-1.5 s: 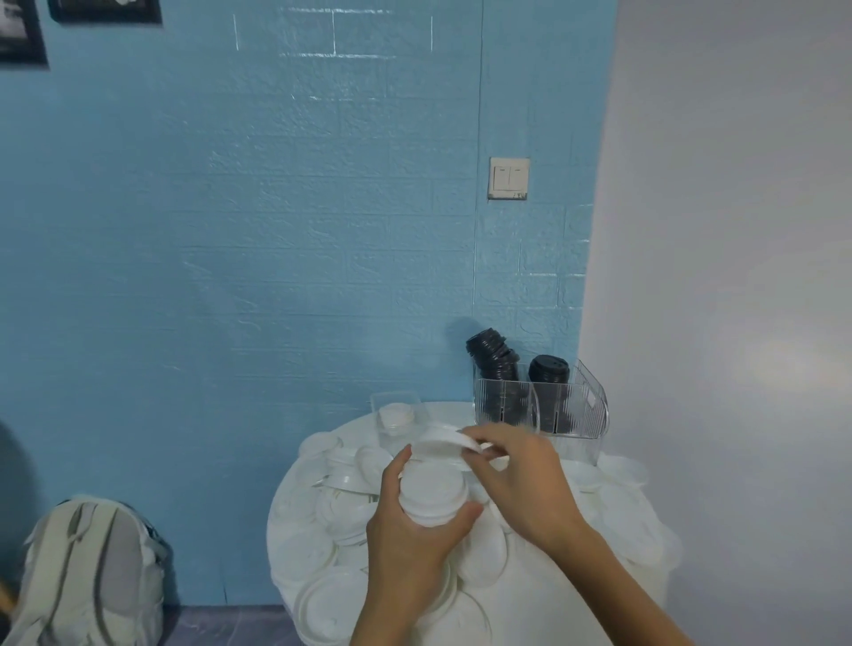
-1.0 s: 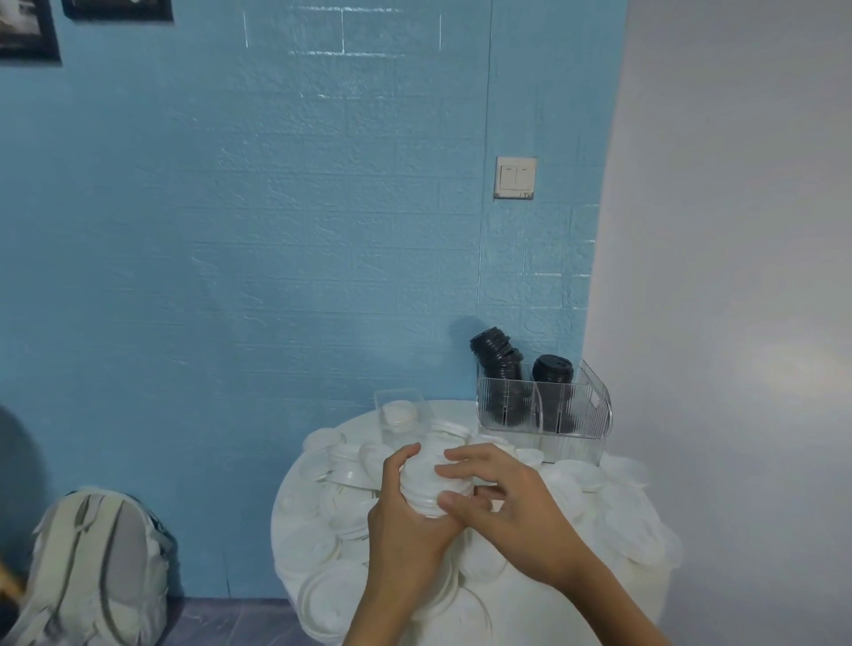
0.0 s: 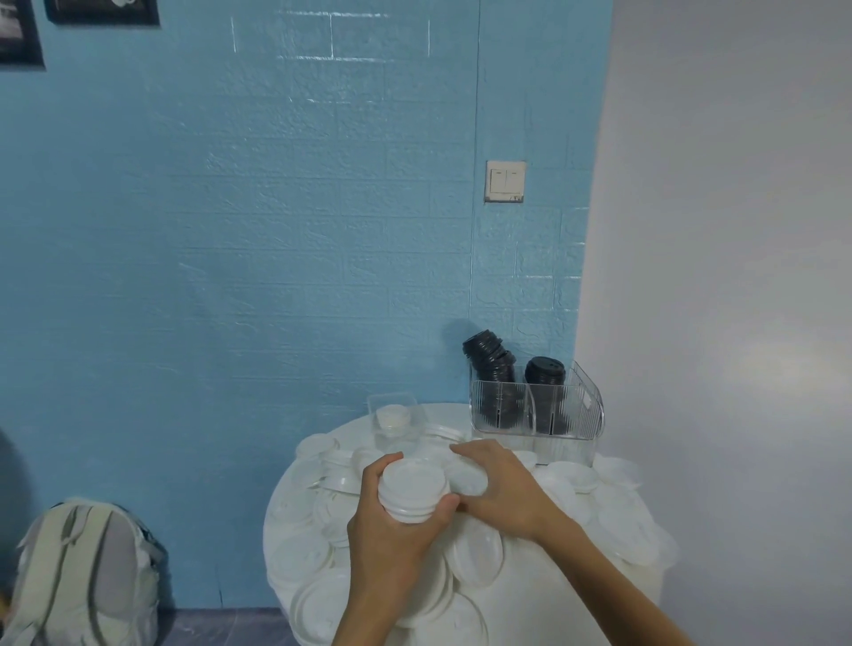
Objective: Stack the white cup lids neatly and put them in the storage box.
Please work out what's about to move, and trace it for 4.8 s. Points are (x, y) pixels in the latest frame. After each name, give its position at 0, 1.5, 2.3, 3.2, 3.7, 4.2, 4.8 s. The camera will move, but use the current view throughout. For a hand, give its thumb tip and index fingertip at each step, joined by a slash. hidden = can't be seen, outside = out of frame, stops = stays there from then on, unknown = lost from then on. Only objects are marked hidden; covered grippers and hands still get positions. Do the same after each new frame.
white cup lid: (463, 476) (436, 448) (412, 475) stops
white cup lid: (475, 551) (475, 551) (475, 551) (475, 551) (475, 551) (473, 551) (479, 454)
left hand: (458, 505)/(405, 461) (458, 501)/(411, 467) (457, 509)/(394, 445) (455, 502)/(416, 468) (454, 500)/(410, 464) stops
right hand: (441, 501)/(450, 449) (417, 480)/(436, 437) (407, 482)/(403, 479) (448, 470)/(444, 450) (469, 604)/(453, 506) (449, 585)/(448, 509) (465, 485)/(469, 421)

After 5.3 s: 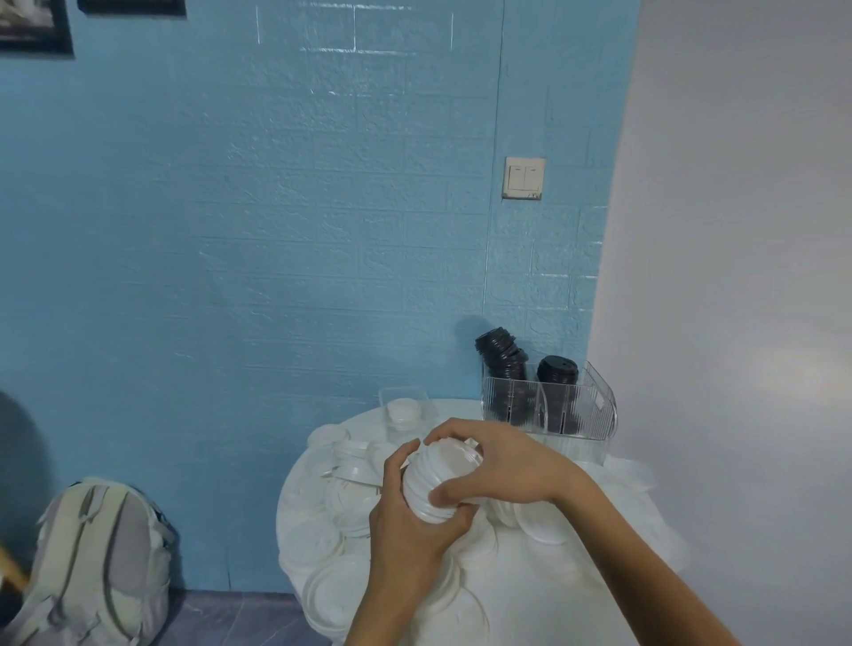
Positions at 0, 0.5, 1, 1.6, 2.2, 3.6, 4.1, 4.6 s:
stack of white cup lids: (426, 493) (434, 490) (432, 486) (441, 485) (444, 472) (378, 481) (409, 488) (426, 485)
white cup lid: (445, 470) (437, 473) (432, 474) (439, 464) (445, 460) (375, 468) (408, 476) hidden
white cup lid: hidden hidden hidden hidden hidden (433, 495) (464, 446) (432, 464)
left hand: (476, 513)/(424, 441) (477, 516)/(434, 442) (484, 498)/(432, 449) (426, 443)/(434, 438) (476, 470)/(455, 434) (420, 502)/(370, 442) (451, 515)/(402, 453) (476, 504)/(401, 430)
right hand: (433, 495)/(422, 444) (411, 500)/(412, 448) (419, 446)/(413, 450) (436, 432)/(417, 438) (452, 438)/(441, 438) (405, 528)/(422, 467) (450, 494)/(453, 386) (409, 492)/(411, 447)

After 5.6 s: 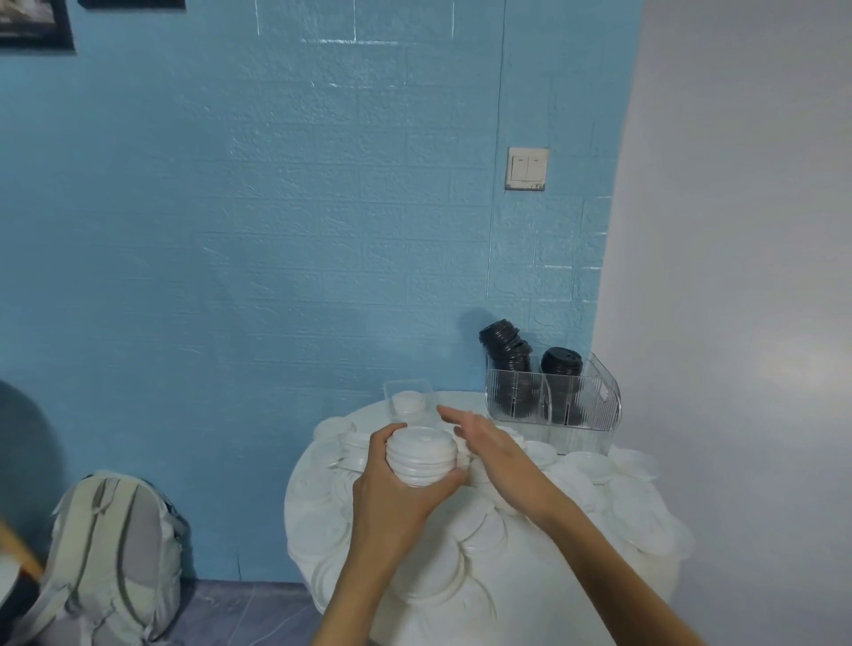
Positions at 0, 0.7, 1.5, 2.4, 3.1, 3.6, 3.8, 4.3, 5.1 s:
stack of white cup lids: (422, 458) (404, 466) (430, 480) (394, 457) (384, 458) (389, 463) (394, 466) (423, 474) (433, 480)
white cup lid: (422, 444) (404, 452) hidden hidden hidden hidden hidden hidden hidden
white cup lid: (463, 513) (466, 488) (433, 460) (394, 444) (384, 443) (389, 448) (394, 449) hidden hidden
white cup lid: (430, 565) (430, 565) (430, 565) (430, 565) (432, 550) (453, 508) (469, 464) (430, 427) (441, 426)
left hand: (470, 473)/(412, 427) (449, 485)/(393, 436) (475, 495)/(419, 436) (438, 468)/(386, 422) (424, 470)/(374, 423) (432, 476)/(382, 428) (440, 479)/(387, 431) (466, 488)/(419, 436) (474, 496)/(431, 444)
right hand: (461, 414)/(435, 409) (442, 503)/(448, 468) (429, 470)/(424, 439) (446, 484)/(444, 454) (410, 594)/(414, 506) (434, 550)/(441, 460) (441, 490)/(467, 430) (417, 434)/(404, 399) (416, 430)/(412, 387)

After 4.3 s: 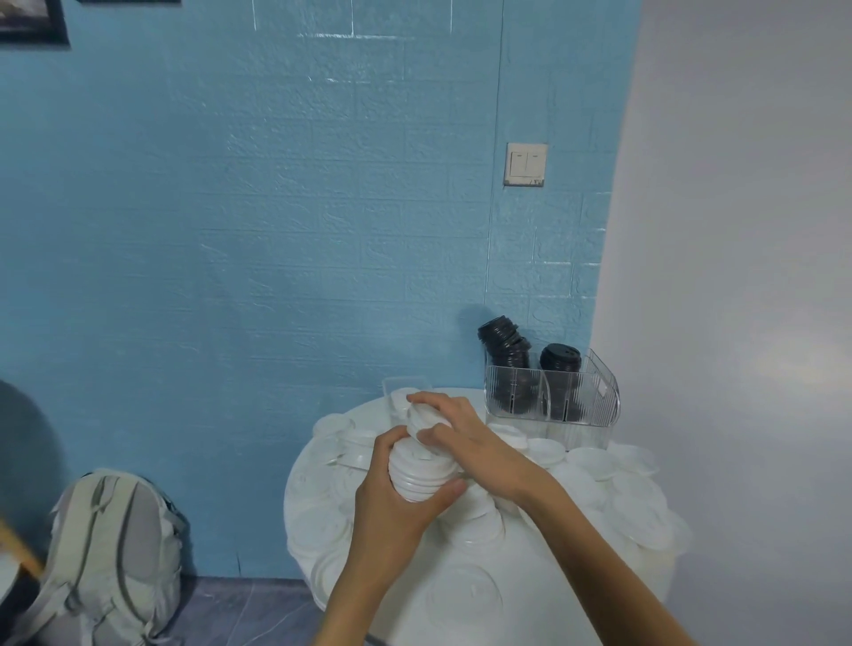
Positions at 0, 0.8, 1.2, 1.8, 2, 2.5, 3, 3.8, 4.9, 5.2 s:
stack of white cup lids: (422, 470) (432, 476) (435, 470) (421, 462) (424, 461) (428, 468) (406, 482) (468, 543) (461, 562) (464, 565)
white cup lid: (429, 422) (439, 422) (438, 399) (424, 436) (425, 439) (428, 449) (407, 461) hidden hidden hidden
white cup lid: (463, 601) (463, 601) (463, 601) (463, 601) (463, 601) (463, 601) (464, 602) (514, 508) (467, 563) (468, 565)
left hand: (465, 484)/(418, 432) (473, 492)/(430, 440) (478, 481)/(428, 432) (465, 471)/(404, 408) (465, 465)/(420, 417) (466, 470)/(425, 430) (437, 485)/(395, 444) (519, 583)/(457, 509) (505, 592)/(449, 501) (510, 603)/(454, 504)
right hand: (416, 430)/(403, 395) (415, 426)/(411, 384) (421, 388)/(440, 362) (424, 447)/(421, 409) (430, 447)/(420, 423) (434, 437)/(427, 432) (433, 631)/(433, 562) (496, 519)/(499, 480) (442, 554)/(445, 518) (443, 560)/(446, 518)

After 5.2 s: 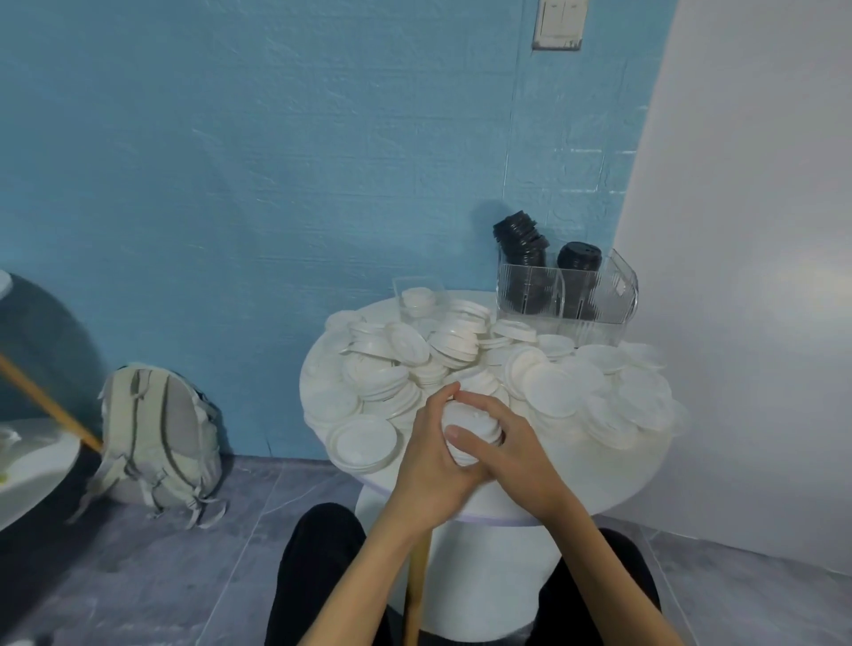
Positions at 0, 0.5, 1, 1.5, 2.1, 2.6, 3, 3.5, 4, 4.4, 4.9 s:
white cup lid: (552, 389) (552, 389) (552, 389) (552, 389) (546, 382) (490, 366) (458, 412) (456, 421) (459, 420) stops
white cup lid: hidden hidden hidden hidden hidden hidden (528, 373) (528, 373) (528, 373) (520, 370) (481, 361)
left hand: (510, 465)/(461, 384) (508, 461)/(467, 382) (500, 430)/(482, 387) (495, 433)/(465, 386) (494, 438)/(467, 390) (497, 435)/(453, 377) (489, 446)/(449, 376) (491, 437)/(461, 383) (470, 421)/(462, 401) (478, 424)/(459, 403) (487, 431)/(439, 375)
right hand: (449, 430)/(453, 395) (452, 429)/(447, 399) (505, 412)/(466, 403) (525, 360)/(531, 335) (520, 417)/(548, 341) (486, 351)/(503, 334) (460, 425)/(454, 387) (473, 427)/(443, 399) (515, 362)/(508, 342) (511, 403)/(515, 342) (466, 383)/(471, 335)

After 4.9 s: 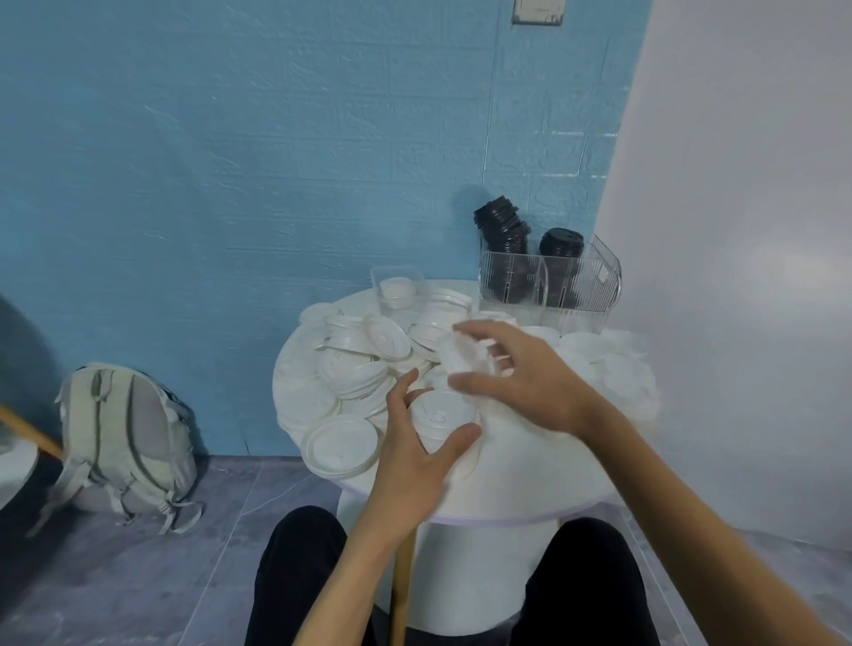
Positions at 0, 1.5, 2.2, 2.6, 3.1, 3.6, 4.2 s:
white cup lid: (465, 357) (453, 412) (454, 412) (452, 411) hidden hidden hidden
white cup lid: (627, 384) (627, 384) (613, 388) (527, 338) (441, 387) (450, 410) (451, 410)
left hand: (472, 429)/(420, 372) (472, 439)/(448, 394) (471, 439)/(448, 395) (477, 439)/(443, 385) (477, 435)/(413, 378) (478, 439)/(442, 383) (477, 433)/(446, 391)
right hand: (449, 380)/(453, 328) (612, 363)/(631, 341) (585, 397)/(614, 367) (506, 355)/(519, 309) (424, 414)/(428, 372) (430, 439)/(436, 410) (543, 400)/(553, 367)

